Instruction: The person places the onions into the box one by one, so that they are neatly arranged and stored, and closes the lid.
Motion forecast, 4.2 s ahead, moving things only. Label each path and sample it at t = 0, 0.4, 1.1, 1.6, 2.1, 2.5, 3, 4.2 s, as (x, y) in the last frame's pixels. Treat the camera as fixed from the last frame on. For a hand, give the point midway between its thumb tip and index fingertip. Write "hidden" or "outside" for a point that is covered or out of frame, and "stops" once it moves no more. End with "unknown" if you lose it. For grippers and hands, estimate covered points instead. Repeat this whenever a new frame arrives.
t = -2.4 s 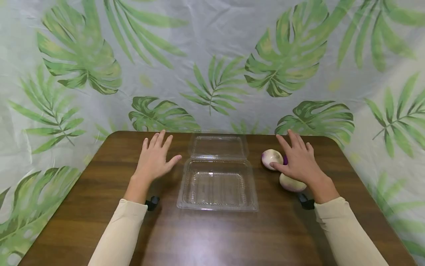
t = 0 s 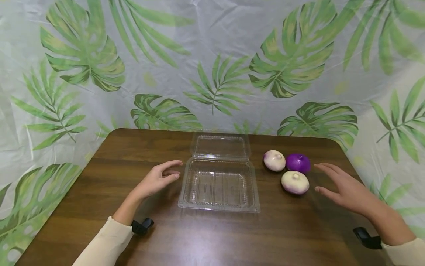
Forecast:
left hand: (184, 168) (189, 170) (193, 170) stops
right hand: (316, 177) (315, 178) (312, 179) (310, 178) (309, 180) (301, 182) (296, 182) (296, 181)

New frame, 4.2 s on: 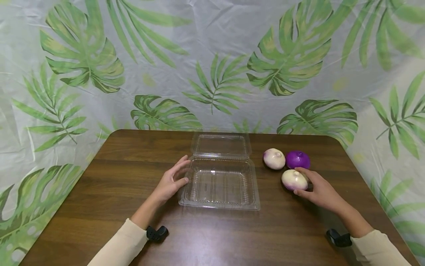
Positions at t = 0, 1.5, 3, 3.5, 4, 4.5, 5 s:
white onion with purple base: (295, 180) (299, 178) (303, 144) (297, 134) (293, 127) (280, 127) (266, 131)
right hand: (296, 179) (300, 177) (305, 143) (298, 134) (294, 126) (281, 127) (268, 131)

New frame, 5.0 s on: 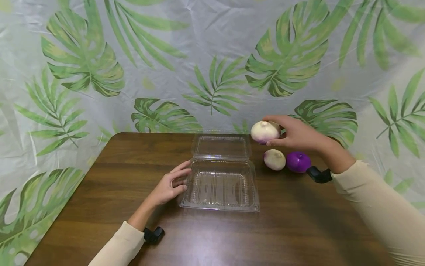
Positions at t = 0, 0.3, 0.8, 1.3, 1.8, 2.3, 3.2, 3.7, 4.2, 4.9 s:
white onion with purple base: (265, 132) (255, 137) (243, 144) (228, 152) (223, 158) (222, 161) (209, 168) (207, 174) (205, 179) (205, 178)
right hand: (267, 132) (258, 136) (245, 143) (230, 151) (225, 156) (224, 160) (211, 166) (210, 172) (207, 177) (207, 176)

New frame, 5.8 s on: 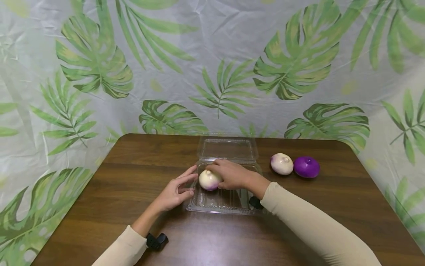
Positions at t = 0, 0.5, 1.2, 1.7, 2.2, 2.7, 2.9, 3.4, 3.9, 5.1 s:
right hand: (215, 177) (219, 173) (257, 167) (288, 162) (318, 159) (328, 160) (327, 159) (325, 158) (325, 154) (314, 163)

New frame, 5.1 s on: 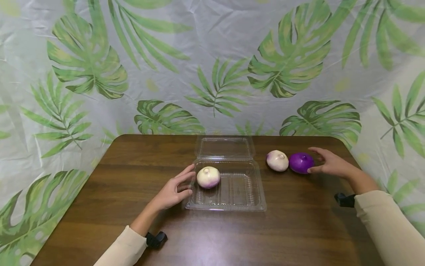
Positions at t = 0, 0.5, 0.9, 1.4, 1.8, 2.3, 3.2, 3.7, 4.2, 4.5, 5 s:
purple onion: (301, 163) (301, 163) (301, 164) (303, 163) (309, 165) (318, 161) (321, 148) (308, 147) (289, 150) (282, 151) (270, 154)
right hand: (309, 159) (303, 159) (301, 160) (303, 162) (309, 162) (317, 158) (318, 145) (304, 144) (288, 147) (281, 147) (270, 150)

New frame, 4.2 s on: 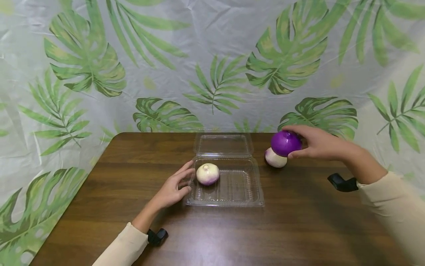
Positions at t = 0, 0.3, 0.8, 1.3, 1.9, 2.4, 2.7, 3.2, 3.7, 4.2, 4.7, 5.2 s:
purple onion: (286, 143) (278, 144) (268, 146) (255, 150) (243, 157) (237, 158) (234, 160) (232, 163) (230, 166) (231, 169) (230, 173) (230, 176)
right hand: (286, 143) (279, 143) (268, 146) (256, 150) (244, 157) (238, 158) (235, 159) (233, 162) (231, 164) (232, 167) (232, 172) (233, 174)

